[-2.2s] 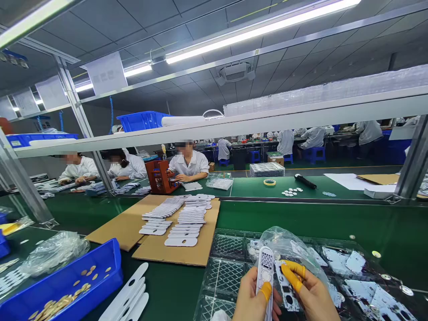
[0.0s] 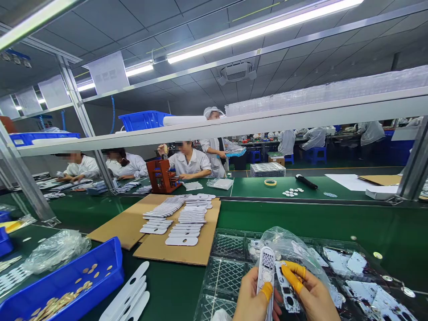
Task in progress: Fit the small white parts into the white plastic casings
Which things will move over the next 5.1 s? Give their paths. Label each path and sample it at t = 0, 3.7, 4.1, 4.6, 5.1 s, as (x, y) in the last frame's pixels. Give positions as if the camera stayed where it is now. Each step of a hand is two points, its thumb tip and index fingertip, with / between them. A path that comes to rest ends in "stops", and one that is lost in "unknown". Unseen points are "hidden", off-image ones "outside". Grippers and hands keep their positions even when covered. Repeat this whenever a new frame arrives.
white plastic casing: (266, 281) (271, 288) (266, 277) (272, 291) (273, 289)
white circuit board: (288, 288) (291, 297) (284, 278) (280, 271) (277, 273)
left hand: (276, 276)/(273, 273) (276, 285)/(270, 277) (276, 276)/(271, 277) (267, 267)/(279, 288) (264, 264)/(279, 289)
right hand: (286, 275)/(282, 268) (284, 277)/(281, 276) (283, 262)/(278, 263) (291, 265)/(290, 264) (288, 266)/(288, 265)

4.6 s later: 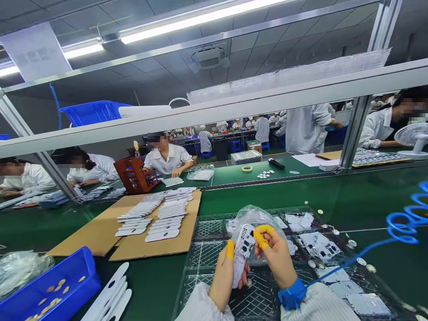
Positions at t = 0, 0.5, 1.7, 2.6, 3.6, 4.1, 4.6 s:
white plastic casing: (239, 259) (238, 254) (243, 252) (222, 211) (258, 218) stops
white circuit board: (245, 242) (243, 242) (247, 244) (223, 207) (261, 215) stops
white plastic casing: (120, 306) (120, 306) (120, 306) (120, 306) (120, 306) (120, 306) outside
left hand: (235, 241)/(246, 255) (233, 239)/(247, 256) (248, 250)/(250, 261) (217, 214)/(216, 219) (159, 238)/(157, 233) outside/(109, 300) outside/(142, 297)
right hand: (254, 235)/(255, 234) (252, 236)/(254, 236) (251, 238)/(249, 239) (247, 250)/(238, 246) (249, 250)/(243, 247) (250, 255)/(244, 250) (251, 252)/(247, 242)

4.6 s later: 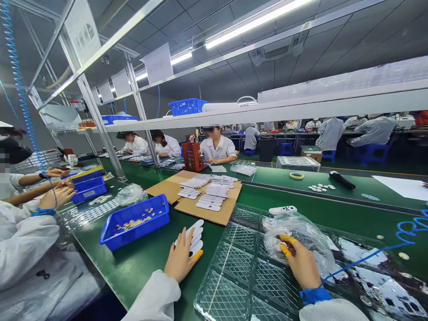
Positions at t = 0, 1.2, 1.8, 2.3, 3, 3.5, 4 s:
white plastic casing: (191, 252) (270, 242) (273, 242) (271, 237) (269, 241) (272, 241) (273, 247)
left hand: (196, 253)/(194, 235) (272, 232)/(272, 234) (279, 239)/(281, 236) (276, 242)/(275, 236) (276, 240)/(273, 236) (274, 237)/(280, 241) (274, 242)/(280, 242)
right hand: (284, 247)/(281, 238) (280, 237)/(281, 234) (278, 239)/(284, 234) (280, 243)/(281, 242) unknown

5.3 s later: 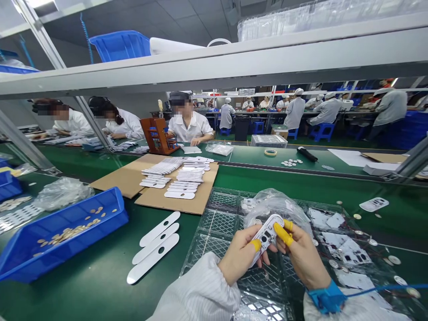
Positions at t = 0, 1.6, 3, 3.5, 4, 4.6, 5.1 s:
white plastic casing: (263, 240) (345, 206) stops
white circuit board: (268, 234) (345, 203) stops
white plastic casing: (153, 259) (153, 259) (225, 228) (243, 222) (257, 231) stops
left hand: (267, 244)/(278, 234) (251, 225)/(250, 222) (224, 238)/(225, 235) (244, 224)/(244, 223) (256, 244)/(261, 234) (253, 249)/(260, 231) (255, 248)/(262, 233)

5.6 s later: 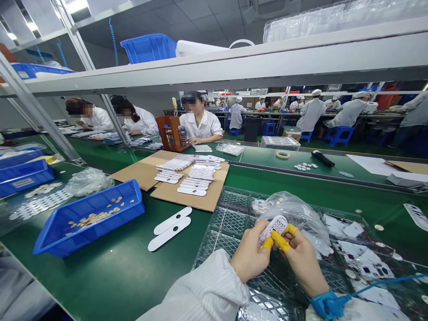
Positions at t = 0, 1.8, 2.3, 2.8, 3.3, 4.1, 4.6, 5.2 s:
white plastic casing: (271, 233) (262, 241) (267, 234) (274, 232) (273, 232) (269, 219) (334, 217) (382, 213)
white circuit board: hidden hidden (273, 224) (278, 226) (276, 223) (270, 211) (332, 210) (377, 210)
left hand: (264, 251)/(278, 237) (277, 244)/(276, 228) (285, 249)/(283, 231) (283, 248)/(284, 231) (281, 236)/(281, 232) (271, 227)/(271, 219) (270, 227)/(271, 223) (263, 224)/(261, 221)

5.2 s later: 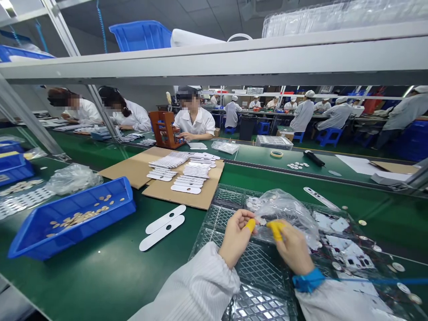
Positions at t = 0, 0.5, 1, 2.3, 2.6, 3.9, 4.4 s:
white plastic casing: (163, 233) (172, 229) (182, 226) (261, 228) (261, 228) (257, 230) (259, 237)
left hand: (257, 222)/(256, 219) (191, 213)/(193, 206) (177, 234)/(180, 232) unknown
right hand: (278, 234)/(272, 230) (269, 234)/(262, 229) (267, 233)/(261, 225) (267, 239)/(267, 231) (265, 233)/(272, 225) unknown

